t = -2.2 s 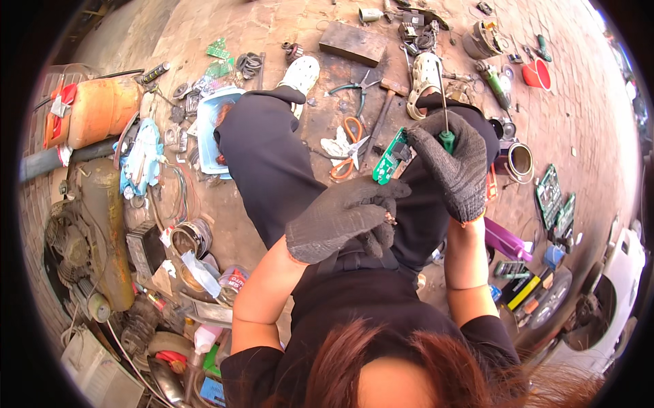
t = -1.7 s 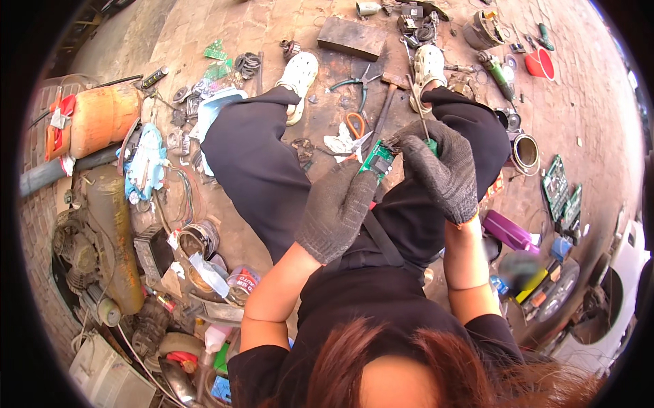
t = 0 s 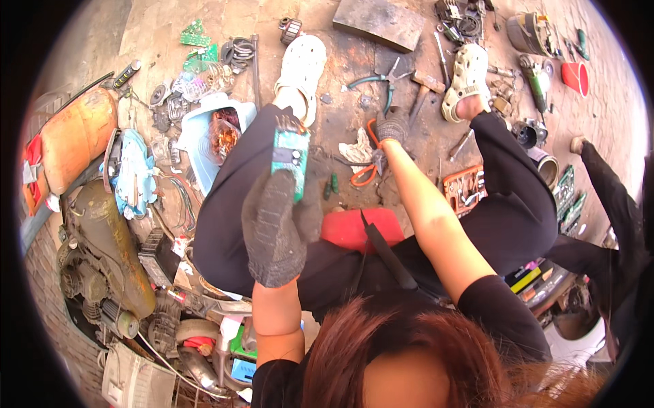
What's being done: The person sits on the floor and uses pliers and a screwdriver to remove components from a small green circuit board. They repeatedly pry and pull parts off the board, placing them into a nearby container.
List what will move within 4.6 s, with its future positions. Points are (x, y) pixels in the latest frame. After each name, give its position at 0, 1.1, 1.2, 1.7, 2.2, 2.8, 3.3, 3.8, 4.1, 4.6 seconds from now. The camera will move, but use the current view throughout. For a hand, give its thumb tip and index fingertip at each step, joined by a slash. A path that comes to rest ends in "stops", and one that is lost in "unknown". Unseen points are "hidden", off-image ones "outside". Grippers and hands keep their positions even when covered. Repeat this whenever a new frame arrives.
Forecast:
green circuit board with black relay: (290, 155) (392, 193) (396, 197) (416, 245) (415, 287) (405, 271) (409, 293) (405, 301) (403, 304) (409, 285)
long-nose pliers with teal handles: (389, 79) (429, 251) (435, 254) (452, 282) (451, 256) (449, 257) (455, 261) (453, 261) (453, 262) (454, 249)
left hand: (279, 174)/(308, 167) (391, 190)/(407, 199) (393, 196)/(410, 206) (408, 256)/(424, 252) (410, 304)/(416, 287) (404, 293)/(406, 270) (405, 311)/(398, 301) (403, 317)/(392, 305) (405, 319)/(392, 304) (410, 303)/(396, 289)
right hand: (378, 111)/(391, 110) (427, 309)/(420, 305) (435, 315)/(427, 310) (442, 336)/(438, 327) (441, 305)/(454, 290) (441, 304)/(445, 288) (448, 305)/(454, 292) (452, 305)/(457, 290) (455, 307)/(457, 293) (455, 292)/(465, 284)

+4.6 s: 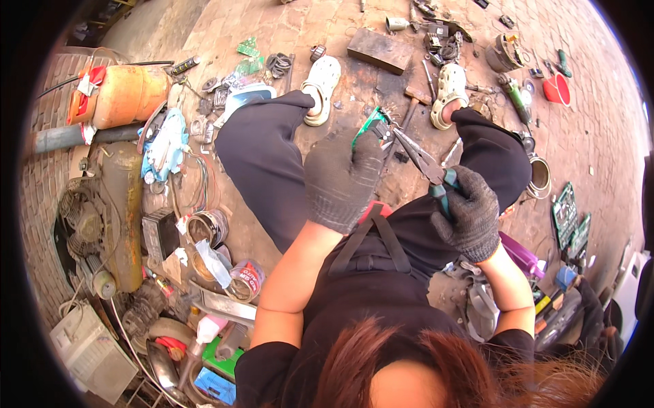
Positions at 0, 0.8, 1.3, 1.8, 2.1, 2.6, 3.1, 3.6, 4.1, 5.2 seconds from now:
green circuit board with black relay: (371, 126) (396, 132) (385, 129) (387, 133) (383, 136) (389, 147) (369, 120) (349, 117) (374, 148) (377, 248)
long-nose pliers with teal handles: (429, 168) (442, 185) (438, 196) (437, 187) (435, 188) (434, 181) (435, 196) (427, 195) (431, 193) (478, 150)
left hand: (372, 135)/(366, 152) (393, 153)/(387, 143) (373, 146)/(379, 146) (381, 148)/(391, 139) (378, 155)/(383, 150) (382, 164)/(385, 181) (358, 136)/(385, 153) (342, 131)/(363, 140) (384, 170)/(393, 167) (371, 215)/(381, 191)
right hand: (439, 214)/(445, 195) (432, 231)/(437, 214) (450, 263)/(447, 246) (464, 252)/(435, 227) (452, 250)/(435, 224) (436, 225)/(438, 209) (439, 230)/(441, 208) (438, 236)/(439, 217) (437, 223)/(444, 204) (388, 221)/(393, 200)

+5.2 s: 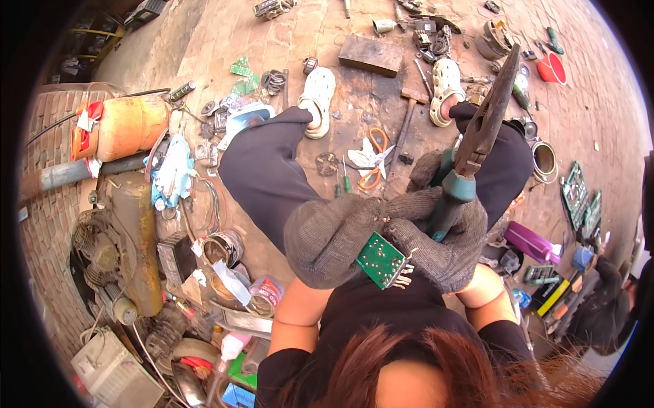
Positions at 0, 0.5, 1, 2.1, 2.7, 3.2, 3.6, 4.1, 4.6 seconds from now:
green circuit board with black relay: (382, 260) (394, 263) (397, 250) (328, 166) (352, 167) (352, 206) (323, 237) (314, 238) (314, 234)
long-nose pliers with teal handles: (472, 153) (484, 149) (470, 138) (399, 194) (418, 198) (402, 219) (372, 235) stops
left hand: (374, 229)/(379, 207) (364, 235)/(374, 216) (365, 233)/(380, 210) (352, 179)/(349, 161) (360, 184)/(367, 182) (373, 205)/(354, 171) (343, 205)/(320, 190) (337, 202)/(318, 189) (333, 199)/(315, 187)
right hand: (390, 233)/(393, 213) (392, 232)/(398, 210) (391, 217)/(394, 200) (409, 220)/(411, 196) (425, 211)/(421, 188) (399, 257)/(392, 228) (384, 265)/(376, 239) (382, 276)/(368, 245) (381, 278)/(367, 245)

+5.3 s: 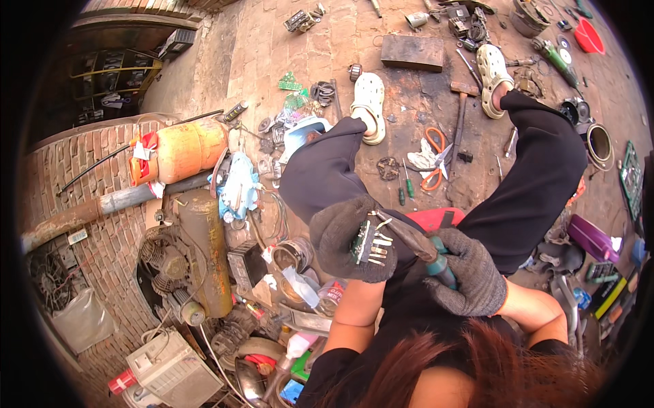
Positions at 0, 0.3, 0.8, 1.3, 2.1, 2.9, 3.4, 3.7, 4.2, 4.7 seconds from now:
green circuit board with black relay: (368, 242) (353, 227) (386, 185) (392, 176) (388, 165) (272, 137) (287, 87) stops
green circuit board with pale relay: hidden hidden hidden hidden hidden hidden (277, 116) (280, 117) (292, 94) (338, 153)
long-nose pliers with teal handles: (421, 246) (430, 241) (460, 223) (461, 220) (469, 212) (460, 161) (446, 86) (436, 81) (408, 79) (463, 146)
left hand: (381, 216)/(365, 204) (377, 219)/(354, 200) (397, 209)/(400, 190) (400, 200)/(404, 183) (398, 190)/(401, 179) (277, 145)/(281, 140) (290, 112)/(292, 118) (291, 114)/(293, 119) (297, 105)/(322, 109) (370, 171)/(393, 174)
right hand: (434, 289)/(423, 264) (444, 276)/(441, 254) (475, 261)/(472, 238) (470, 261)/(464, 240) (491, 280)/(476, 285) (455, 218)/(451, 207) (447, 133)/(446, 133) (436, 123)/(436, 125) (412, 139)/(407, 132) (463, 198)/(456, 179)

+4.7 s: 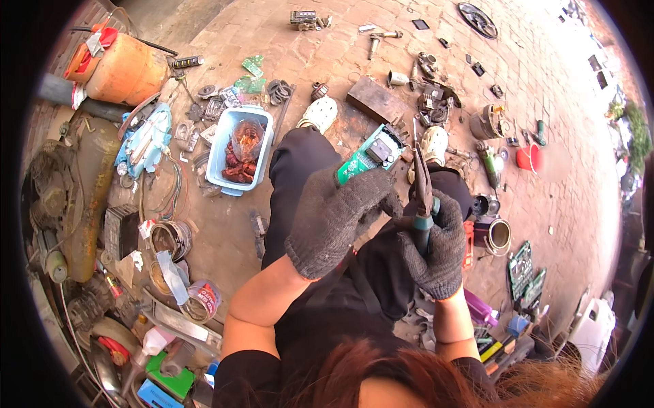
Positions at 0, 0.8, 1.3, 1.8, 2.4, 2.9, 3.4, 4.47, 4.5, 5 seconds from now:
green circuit board with pale relay: (372, 154) (385, 192) (385, 188) (392, 197) (373, 163) (384, 155) (374, 168) (367, 183) (367, 183) (368, 175)
long-nose pliers with teal handles: (423, 196) (430, 217) (426, 246) (424, 233) (413, 193) (411, 194) (405, 213) (403, 229) (403, 229) (415, 236)
left hand: (378, 183)/(387, 194) (402, 198)/(400, 178) (385, 197)/(392, 176) (395, 209)/(396, 182) (384, 168)/(388, 167) (374, 147)/(385, 155) (377, 174)/(381, 156) (364, 193)/(380, 172) (364, 194)/(379, 172) (367, 185)/(378, 164)
right hand: (406, 236)/(407, 219) (415, 258)/(419, 241) (421, 302)/(417, 285) (400, 270)/(410, 251) (413, 228)/(421, 215) (408, 243)/(415, 239) (422, 272)/(395, 247) (379, 275)/(390, 239) (379, 275)/(389, 241) (389, 283)/(388, 263)

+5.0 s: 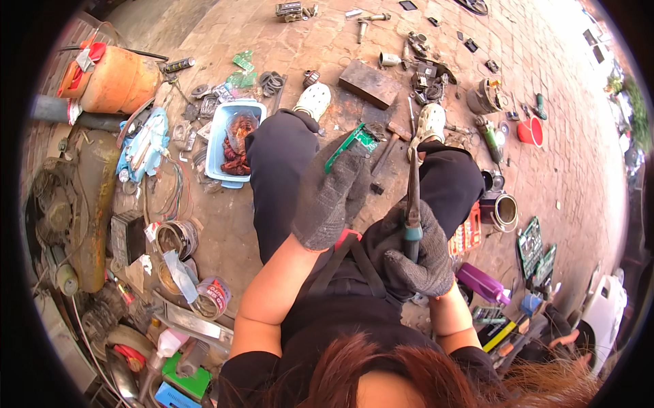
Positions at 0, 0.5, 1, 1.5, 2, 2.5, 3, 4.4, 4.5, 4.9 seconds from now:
green circuit board with pale relay: (354, 144) (361, 144) (361, 141) (363, 147) (359, 145) (349, 145) (348, 144) (337, 145) (339, 146) (358, 166)
long-nose pliers with teal handles: (413, 207) (396, 206) (399, 197) (405, 182) (402, 176) (392, 172) (391, 171) (387, 162) (389, 167) (388, 192)
left hand: (354, 155)/(366, 135) (347, 149)/(376, 147) (353, 153)/(375, 139) (367, 156)/(374, 144) (363, 150)/(372, 150) (354, 153)/(361, 142) (353, 155)/(358, 138) (346, 150)/(358, 153) (348, 152)/(356, 159) (355, 174)/(354, 189)
right hand: (388, 258)/(387, 238) (395, 275)/(372, 230) (377, 246)/(379, 231) (399, 215)/(408, 206) (403, 212)/(411, 196) (396, 210)/(404, 188) (394, 205)/(402, 187) (402, 192)/(417, 162) (400, 195)/(411, 165) (395, 232)/(401, 198)

